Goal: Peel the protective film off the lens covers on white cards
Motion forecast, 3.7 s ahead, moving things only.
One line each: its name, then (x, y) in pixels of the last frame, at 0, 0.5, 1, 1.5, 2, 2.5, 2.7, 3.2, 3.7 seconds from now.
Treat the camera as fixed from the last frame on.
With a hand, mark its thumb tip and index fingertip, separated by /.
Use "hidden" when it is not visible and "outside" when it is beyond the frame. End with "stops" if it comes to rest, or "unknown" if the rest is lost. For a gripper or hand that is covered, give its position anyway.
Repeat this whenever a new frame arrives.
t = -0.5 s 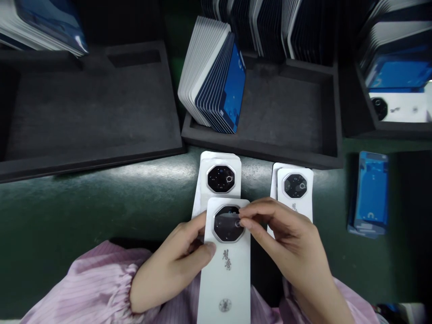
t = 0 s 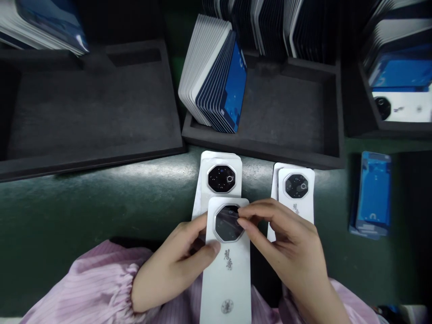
left hand: (222, 241)/(237, 228) (223, 236)/(221, 252) (222, 237)/(230, 246) (224, 247)/(228, 259) (228, 255)/(230, 271) (225, 247)/(222, 263) (223, 242)/(218, 260) (220, 244)/(232, 228) (217, 248)/(234, 227)
right hand: (242, 220)/(240, 216) (242, 220)/(240, 213) (241, 226)/(241, 224) (241, 229)/(248, 240) (245, 230)/(235, 232) (247, 227)/(250, 209) (247, 221)/(247, 212) (249, 227)/(240, 226) (246, 234)/(241, 235)

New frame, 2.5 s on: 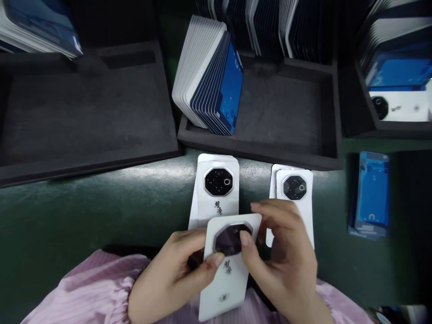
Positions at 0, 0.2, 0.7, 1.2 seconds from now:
left hand: (223, 252)/(219, 270) (220, 247)/(215, 266) (218, 250)/(229, 233) (215, 254)/(230, 232)
right hand: (244, 231)/(247, 214) (245, 226)/(244, 217) (247, 231)/(237, 231) (244, 239)/(238, 241)

